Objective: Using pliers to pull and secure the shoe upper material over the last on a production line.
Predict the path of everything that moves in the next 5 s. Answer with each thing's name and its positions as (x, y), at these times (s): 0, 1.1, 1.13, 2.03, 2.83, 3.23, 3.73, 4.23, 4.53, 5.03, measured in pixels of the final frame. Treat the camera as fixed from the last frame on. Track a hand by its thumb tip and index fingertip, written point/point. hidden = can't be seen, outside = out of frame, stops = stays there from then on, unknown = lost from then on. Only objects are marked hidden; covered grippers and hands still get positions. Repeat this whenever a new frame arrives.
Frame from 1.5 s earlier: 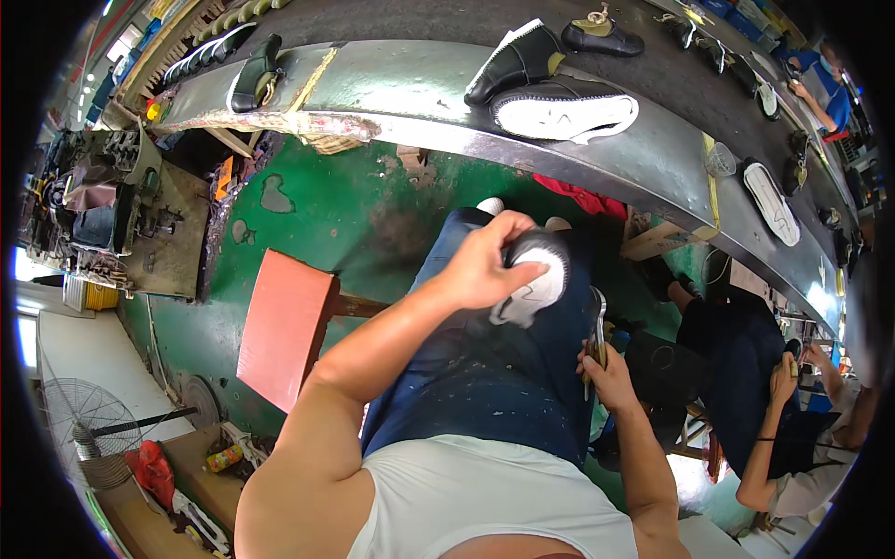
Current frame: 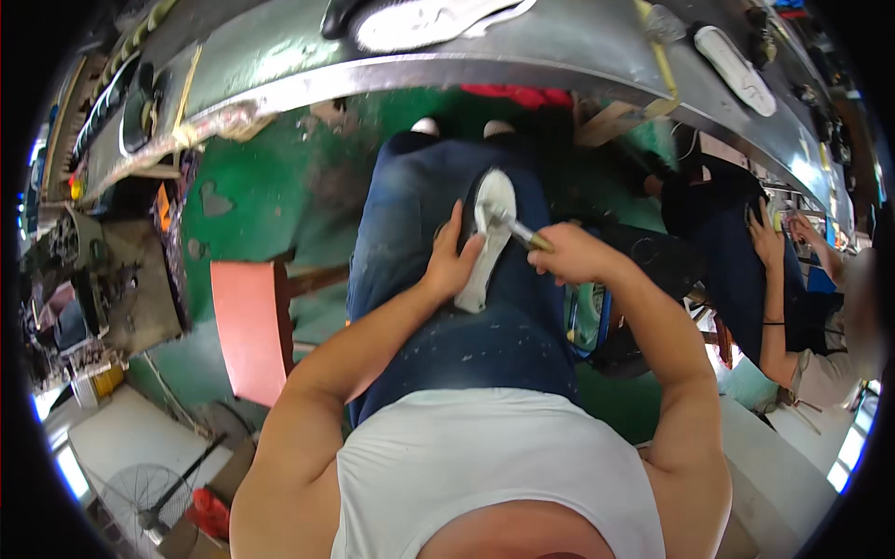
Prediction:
metal lasting pliers: (520, 232) (495, 241) (500, 255) (767, 113) (679, 177) (543, 255) (531, 261) (584, 225) (550, 249) (539, 225)
black shoe with white bottom on a last: (485, 238) (482, 247) (486, 245) outside outside stops
black shoe with white bottom on a last: (734, 70) (734, 70) (734, 70) (739, 81) (549, 122) (464, 258) (484, 253) (504, 248) (504, 247) (495, 246)
left hand: (477, 241)/(455, 202) (478, 286)/(456, 224) (474, 288)/(453, 226) outside (493, 106)/(440, 31) (465, 205)/(461, 171) (479, 202)/(487, 171) (510, 198)/(516, 173) (506, 194)/(509, 168) (496, 193)/(502, 172)
right hand: (531, 259)/(537, 259) (513, 253)/(527, 257) (511, 265)/(526, 267) (763, 127)/(780, 120) (624, 225)/(634, 178) (534, 291)/(533, 272) (534, 283)/(517, 280) (578, 265)/(565, 254) (553, 272)/(540, 268) (536, 255)/(535, 255)

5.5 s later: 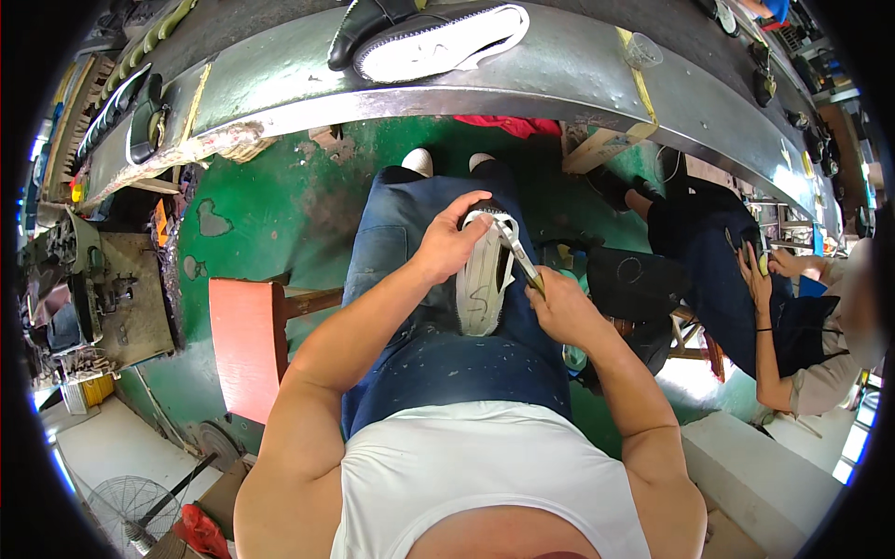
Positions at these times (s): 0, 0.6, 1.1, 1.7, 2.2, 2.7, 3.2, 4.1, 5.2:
metal lasting pliers: (522, 257) (538, 234) (517, 190) (523, 248) (495, 260) (541, 270) (575, 336) (534, 257) (539, 276)
black shoe with white bottom on a last: (484, 268) (470, 265) (475, 269) (398, 264) (403, 280) (455, 255) (488, 294) (460, 266) (463, 270)
left hand: (491, 220)/(493, 198) (483, 240)/(480, 203) (474, 207)/(477, 214) (425, 215)/(430, 203) (424, 243)/(432, 235) (472, 210)/(484, 189) (468, 233)/(457, 243) (483, 251)/(471, 215) (472, 254)/(449, 252)
right hand: (532, 290)/(534, 285) (531, 247)/(532, 260) (510, 232)/(508, 202) (538, 286)/(529, 270) (518, 280)/(505, 259) (562, 289)/(563, 273) (586, 339)/(589, 332) (560, 272)/(558, 241) (538, 310)/(541, 303)

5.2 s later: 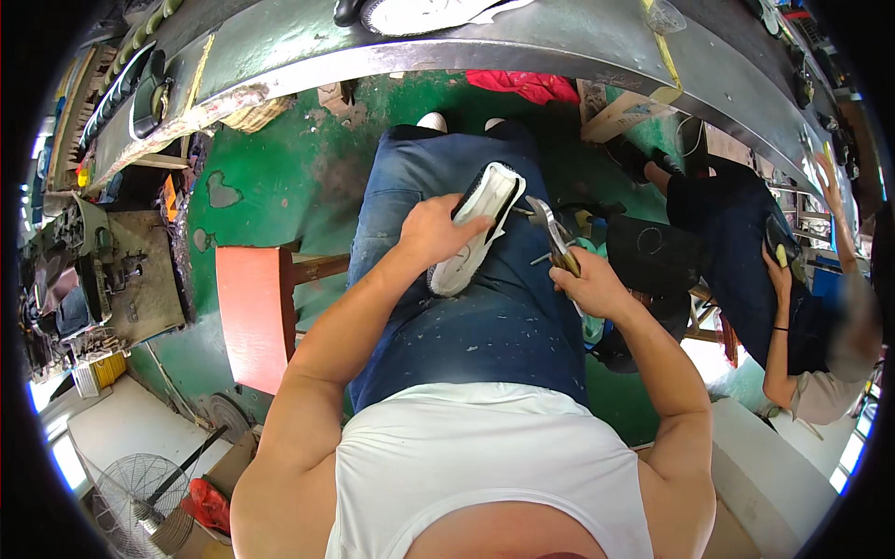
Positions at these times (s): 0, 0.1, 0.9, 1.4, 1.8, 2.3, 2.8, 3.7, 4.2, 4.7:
metal lasting pliers: (555, 238) (548, 238) (591, 167) (512, 145) (499, 134) (512, 143) (541, 180) (530, 194) (523, 253) (490, 256)
black shoe with white bottom on a last: (475, 229) (469, 228) (423, 215) (433, 223) (442, 222) (439, 226) (444, 227) (483, 227) (494, 223) (485, 223)
left hand: (485, 212)/(461, 211) (472, 206)/(452, 215) (415, 182)/(440, 182) (428, 192)/(451, 196) (438, 204)/(457, 210) (451, 218)/(465, 223) (451, 211)/(468, 209) (460, 201)/(461, 218) (488, 262)/(470, 207) (481, 265)/(471, 214)
right hand: (554, 273)/(557, 267) (547, 276)/(552, 270) (561, 206)/(572, 186) (513, 157)/(525, 130) (508, 154)/(512, 131) (497, 190)/(505, 152) (573, 196)/(575, 182) (515, 226)/(523, 215) (548, 270)/(543, 241) (519, 276)/(521, 265)

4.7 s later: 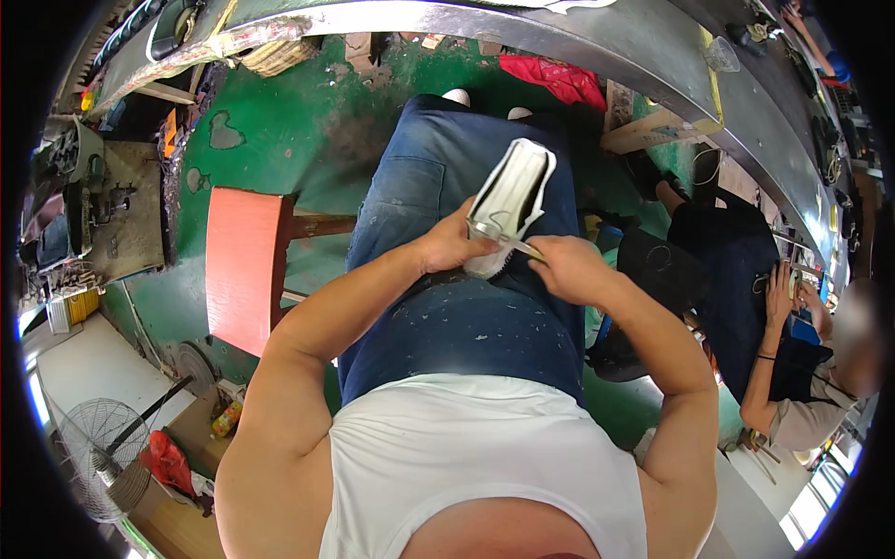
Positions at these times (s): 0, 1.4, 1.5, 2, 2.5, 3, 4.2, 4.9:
metal lasting pliers: (509, 240) (530, 193) (536, 193) (535, 167) (578, 221) (562, 238) (546, 213) (542, 175)
black shoe with white bottom on a last: (506, 207) (507, 202) (509, 202) (513, 200) (498, 181) (500, 202) (512, 202) (513, 209)
left hand: (497, 248)/(493, 195) (485, 182)/(484, 169) (497, 191)/(491, 169) (507, 217)/(509, 180) (465, 232)/(469, 168) (500, 206)/(489, 173) (509, 201)/(493, 158) (506, 225)/(476, 176)
right hand: (535, 266)/(537, 256) (547, 220)/(555, 197) (549, 223)/(557, 207) (544, 180)/(559, 189) (569, 243)/(565, 245) (566, 269)/(565, 256) (545, 244)/(549, 244) (547, 201)/(552, 207)

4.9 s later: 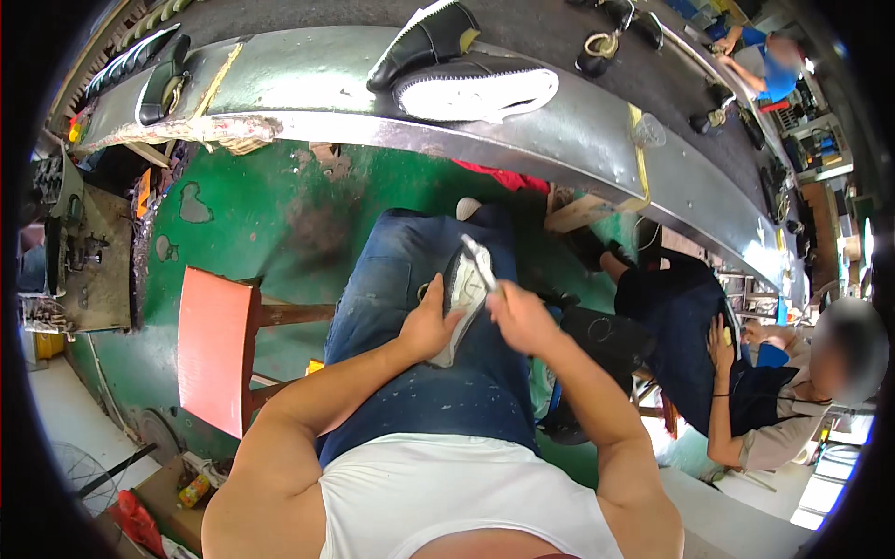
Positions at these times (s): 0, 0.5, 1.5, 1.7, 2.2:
metal lasting pliers: (485, 273) (616, 181) outside outside outside
black shoe with white bottom on a last: (461, 302) (408, 279) outside outside outside
left hand: (456, 317)/(428, 272) (381, 309)/(391, 262) (432, 4)/outside (455, 16)/(474, 6) outside
right hand: (490, 296)/(496, 300) (617, 194)/(604, 186) outside outside outside

